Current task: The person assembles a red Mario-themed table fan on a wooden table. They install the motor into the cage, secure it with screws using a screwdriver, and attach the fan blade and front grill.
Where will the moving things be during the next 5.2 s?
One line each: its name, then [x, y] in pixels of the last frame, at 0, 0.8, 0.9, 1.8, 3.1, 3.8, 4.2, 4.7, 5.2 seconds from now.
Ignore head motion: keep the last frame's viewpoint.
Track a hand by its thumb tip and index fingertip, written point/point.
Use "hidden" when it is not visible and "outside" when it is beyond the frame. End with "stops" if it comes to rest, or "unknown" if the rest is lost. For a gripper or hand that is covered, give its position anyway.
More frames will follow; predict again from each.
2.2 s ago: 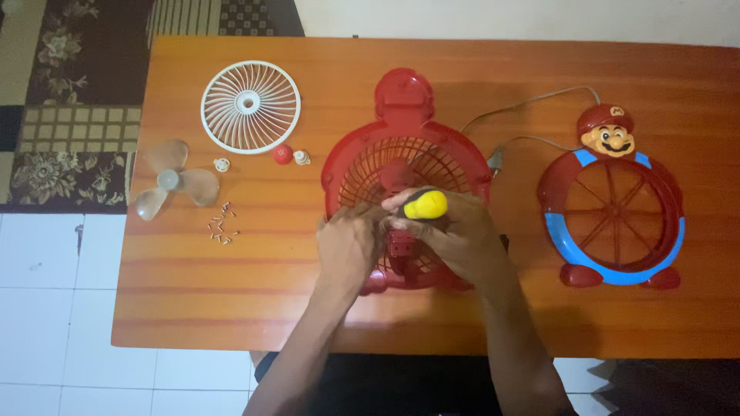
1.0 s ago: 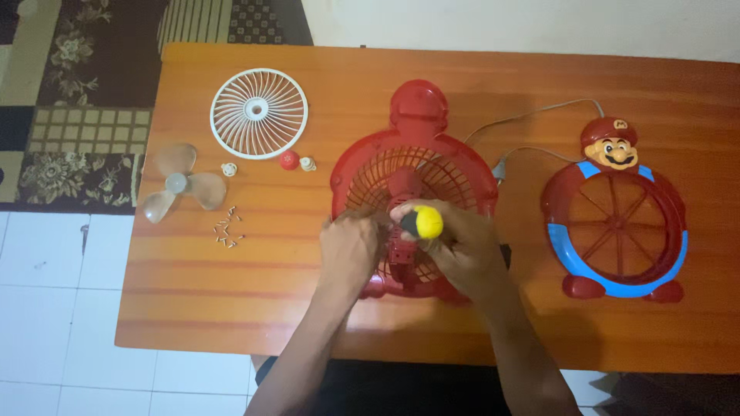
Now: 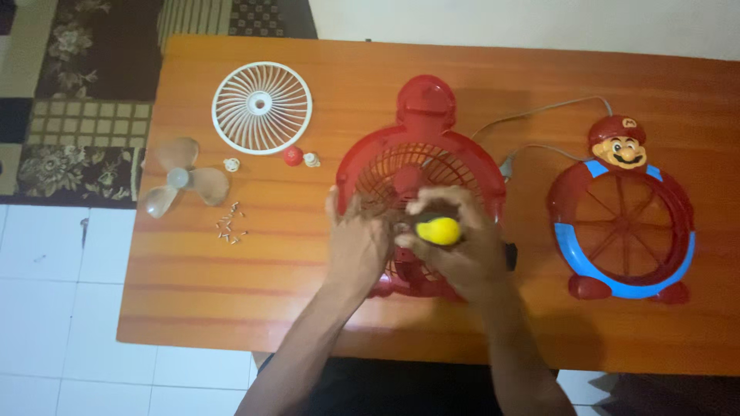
yellow and black screwdriver: [434, 229] [454, 215] [454, 213] [530, 246] [470, 276] stops
red rear fan cage with motor housing: [420, 202] [416, 200] [416, 201] [413, 207] [402, 205] stops
left hand: [397, 224]/[401, 210] [391, 225]/[401, 210] [393, 226]/[400, 211] [405, 223]/[402, 211] [321, 271]/[320, 252] [243, 256]/[242, 251] [199, 247]/[196, 234] [208, 241]/[208, 240] [222, 257]/[222, 256]
right hand: [403, 239]/[424, 195] [413, 228]/[451, 212] [412, 227]/[450, 210] [516, 251]/[526, 240] [328, 281]/[320, 258] [242, 261]/[243, 251] [230, 242]/[227, 234] [232, 235]/[236, 231] [253, 254]/[260, 248]

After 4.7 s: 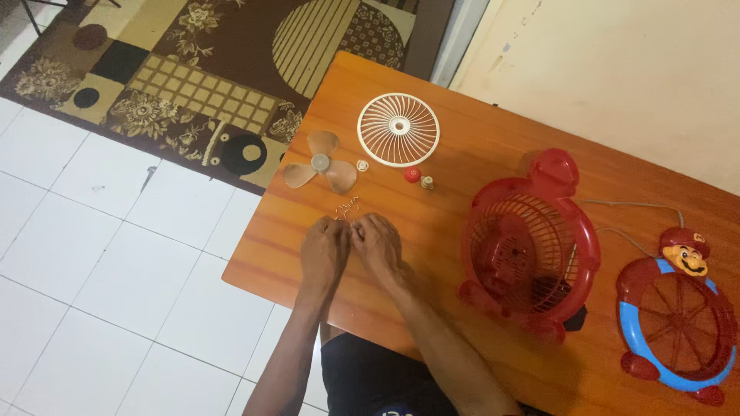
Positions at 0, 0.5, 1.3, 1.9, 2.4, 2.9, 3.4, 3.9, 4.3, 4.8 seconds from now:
red rear fan cage with motor housing: [530, 251] [530, 251] [530, 251] [530, 251] [517, 249] [499, 248] [495, 252] [497, 251] stops
small metal screw: hidden [366, 250] [386, 257] [395, 289] hidden hidden hidden hidden hidden hidden
left hand: [346, 228]/[344, 228] [361, 246]/[358, 245] [356, 282]/[343, 260] [401, 271]/[396, 263] [522, 226]/[520, 220] [491, 221]/[494, 219] [489, 221]/[487, 222] [484, 222]/[483, 220] [489, 221]/[490, 219] [480, 225]/[474, 226]
right hand: [353, 230]/[358, 228] [365, 252]/[370, 249] [386, 260]/[389, 258] [399, 294]/[400, 287] [543, 239]/[542, 235] [524, 240]/[520, 240] [520, 245]/[515, 241] [520, 242]/[518, 238] [536, 260]/[522, 242] [539, 258]/[538, 246]

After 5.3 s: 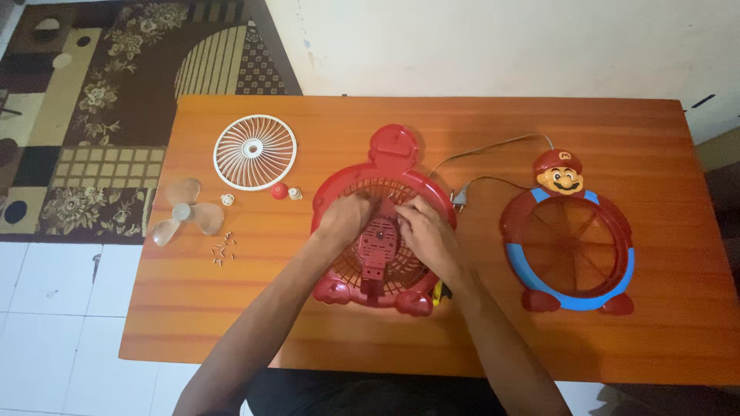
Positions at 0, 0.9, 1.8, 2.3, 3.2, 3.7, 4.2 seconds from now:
left hand: [368, 210]/[372, 204] [368, 205]/[366, 205] [366, 202]/[367, 198] [364, 200]/[367, 197] [363, 218]/[365, 220] stops

